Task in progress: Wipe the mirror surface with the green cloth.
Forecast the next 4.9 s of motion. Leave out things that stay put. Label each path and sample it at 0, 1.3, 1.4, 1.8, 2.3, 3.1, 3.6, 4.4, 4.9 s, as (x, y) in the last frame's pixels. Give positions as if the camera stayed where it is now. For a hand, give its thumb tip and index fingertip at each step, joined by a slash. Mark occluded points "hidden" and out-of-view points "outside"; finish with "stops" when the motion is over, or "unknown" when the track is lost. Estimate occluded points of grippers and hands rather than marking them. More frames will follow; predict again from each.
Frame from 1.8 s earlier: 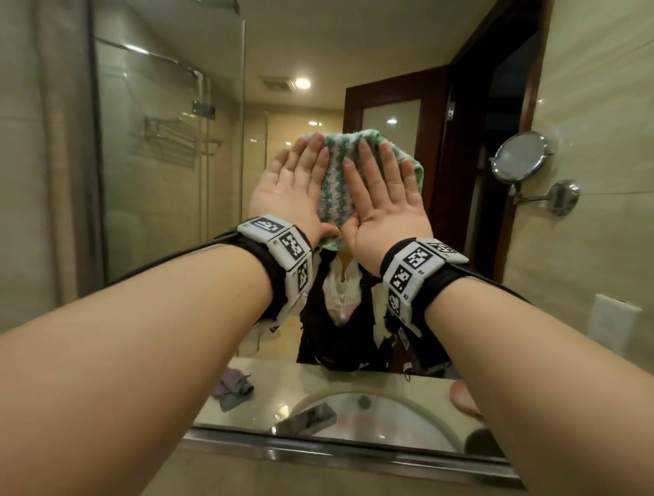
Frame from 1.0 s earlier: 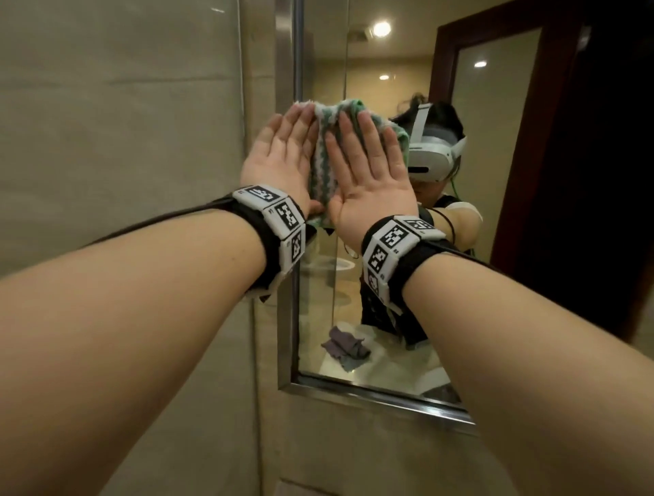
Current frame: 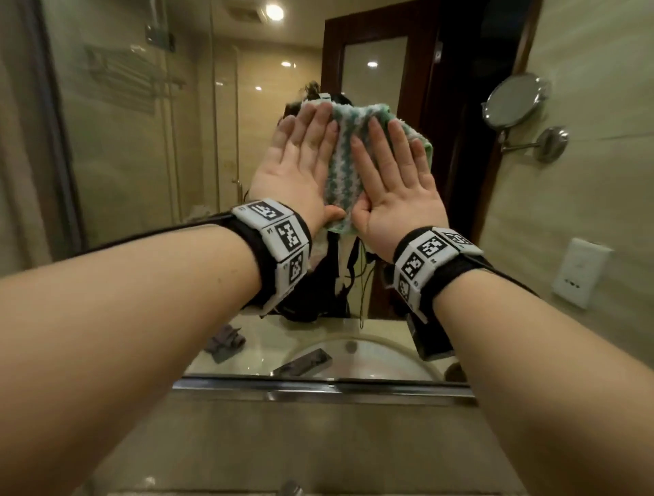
green and white striped cloth: (354, 164) (310, 195) (268, 193) (139, 206) (119, 213) (333, 242) (435, 262) (287, 271) (136, 275)
left hand: (351, 199)/(324, 109) (308, 225)/(280, 141) (269, 225)/(231, 143) (146, 236)/(83, 155) (132, 242)/(62, 167) (341, 268)/(300, 200) (440, 287)/(421, 221) (285, 298)/(257, 234) (139, 298)/(77, 235)
right hand: (360, 192)/(361, 131) (319, 222)/(312, 168) (279, 225)/(270, 169) (151, 235)/(143, 181) (138, 240)/(126, 188) (346, 263)/(337, 221) (439, 285)/(438, 240) (292, 296)/(294, 248) (150, 300)/(149, 251)

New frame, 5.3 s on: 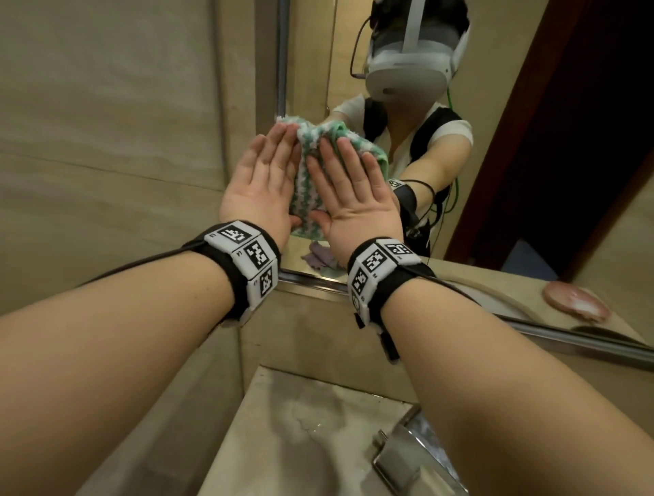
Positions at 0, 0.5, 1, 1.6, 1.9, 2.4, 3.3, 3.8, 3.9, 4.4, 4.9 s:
green and white striped cloth: (314, 174) (428, 212) (560, 251) (562, 261) (454, 244) (313, 232) (336, 279) (394, 299) (420, 304) (541, 334) (642, 356)
left hand: (312, 203)/(285, 126) (431, 239)/(406, 167) (556, 278)/(554, 211) (542, 285)/(570, 220) (439, 265)/(444, 204) (309, 249)/(290, 192) (316, 291)/(318, 282) (377, 304)/(375, 292) (399, 314)/(401, 301) (512, 332)/(511, 321) (611, 360)/(609, 343)
right hand: (317, 204)/(320, 151) (434, 240)/(435, 188) (554, 277)/(566, 228) (543, 297)/(570, 234) (445, 282)/(457, 223) (328, 273)/(325, 213) (343, 297)/(333, 281) (412, 311)/(395, 296) (440, 314)/(420, 299) (577, 344)/(539, 324) outside/(639, 347)

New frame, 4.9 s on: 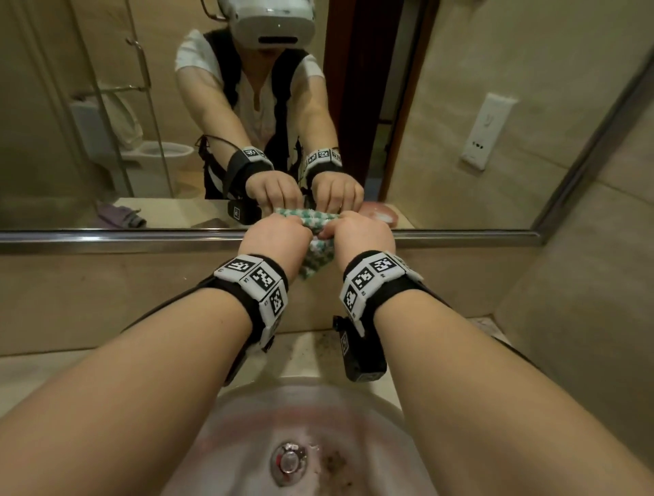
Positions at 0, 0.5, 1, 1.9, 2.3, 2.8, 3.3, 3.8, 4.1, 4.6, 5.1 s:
green and white striped cloth: (317, 235) (321, 236) (321, 237) (429, 236) (504, 234) (523, 239) (537, 199) (494, 196) (414, 186) (324, 177) (392, 175)
left hand: (292, 244)/(303, 231) (301, 241)/(310, 228) (299, 241)/(309, 226) (417, 244)/(418, 227) (499, 241)/(494, 229) (513, 263)/(529, 230) (508, 227)/(534, 184) (466, 220)/(489, 180) (381, 213)/(406, 169) (293, 207)/(310, 159) (361, 210)/(384, 163)
right hand: (338, 236)/(316, 228) (341, 232)/(323, 227) (345, 240)/(323, 228) (448, 232)/(430, 226) (518, 230)/(504, 230) (521, 263)/(526, 228) (517, 221)/(555, 182) (477, 216)/(515, 173) (403, 210)/(430, 159) (317, 203)/(330, 147) (389, 201)/(402, 145)

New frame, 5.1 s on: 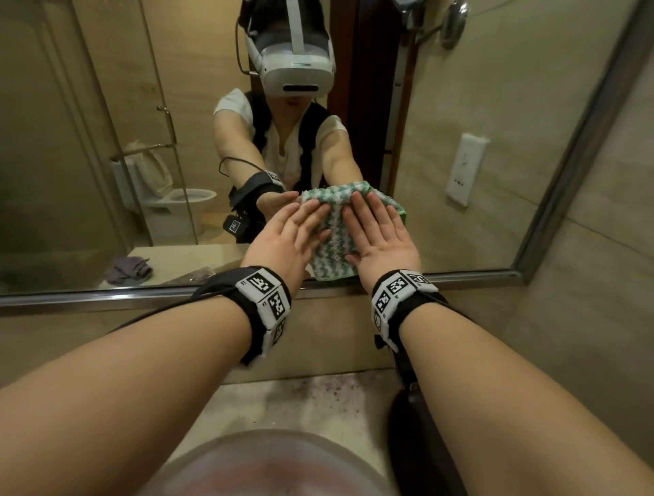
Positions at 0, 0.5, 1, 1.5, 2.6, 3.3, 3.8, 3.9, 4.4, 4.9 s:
green and white striped cloth: (342, 228) (474, 211) (505, 205) (443, 191) (307, 171) (504, 152) (544, 144) (537, 142) (449, 114) (299, 87)
left hand: (314, 263)/(334, 217) (454, 246)/(472, 205) (481, 233)/(500, 198) (421, 222)/(438, 177) (280, 203)/(301, 164) (485, 183)/(502, 149) (527, 171)/(544, 136) (523, 168)/(540, 132) (429, 145)/(452, 103) (269, 128)/(295, 80)
right hand: (346, 251)/(348, 201) (469, 235)/(488, 186) (494, 231)/(521, 180) (433, 221)/(462, 163) (312, 206)/(315, 139) (492, 184)/(518, 123) (529, 176)/(561, 115) (522, 173)/(558, 112) (441, 140)/(473, 77) (303, 122)/(318, 41)

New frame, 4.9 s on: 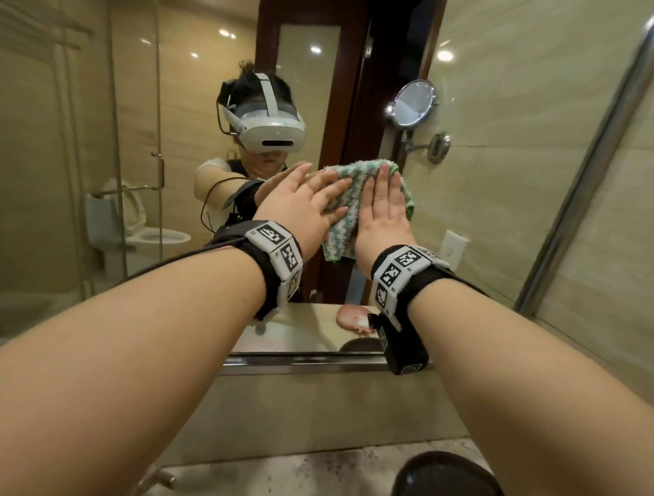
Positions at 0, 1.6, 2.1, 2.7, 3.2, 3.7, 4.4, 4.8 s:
green and white striped cloth: (357, 206) (546, 214) (523, 205) (406, 158) (355, 142) (401, 143) (554, 169) (572, 170)
left hand: (332, 233)/(355, 200) (541, 217)/(546, 191) unknown
right hand: (354, 229)/(375, 176) (542, 231)/(561, 193) (515, 225)/(543, 183) (397, 189)/(427, 123) (353, 171)/(374, 109) (398, 171)/(418, 108) (546, 188)/(569, 143) (551, 192)/(583, 144)

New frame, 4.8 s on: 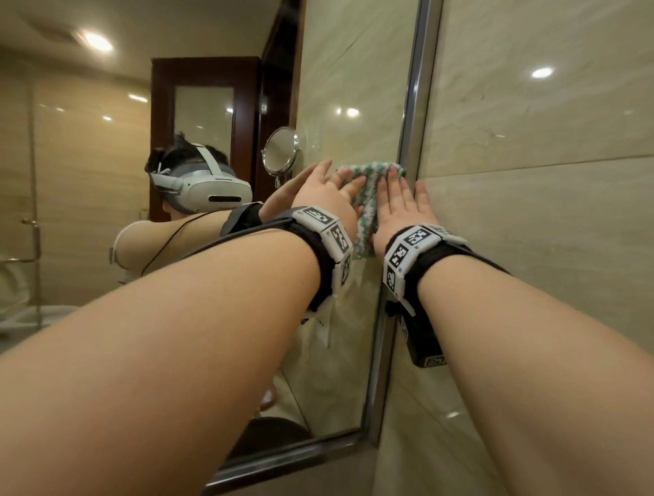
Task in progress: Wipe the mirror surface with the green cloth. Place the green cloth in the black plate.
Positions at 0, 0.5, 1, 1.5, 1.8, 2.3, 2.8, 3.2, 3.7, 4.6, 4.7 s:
green and white striped cloth: (372, 205) (331, 189) (109, 119) outside (84, 102) (340, 154) (371, 154) (372, 157) (323, 138) hidden hidden
left hand: (357, 229)/(372, 190) (310, 208)/(324, 169) (83, 127)/(96, 71) outside (23, 122)/(64, 76) (326, 176)/(335, 135) (361, 177)/(369, 134) (353, 166)/(344, 161) (273, 135)/(295, 96) unknown
right hand: (362, 230)/(384, 177) (322, 215)/(343, 158) (109, 158)/(126, 72) outside (101, 146)/(115, 58) (343, 181)/(357, 123) (365, 181)/(387, 126) (389, 183)/(379, 126) (339, 134)/(334, 128) unknown

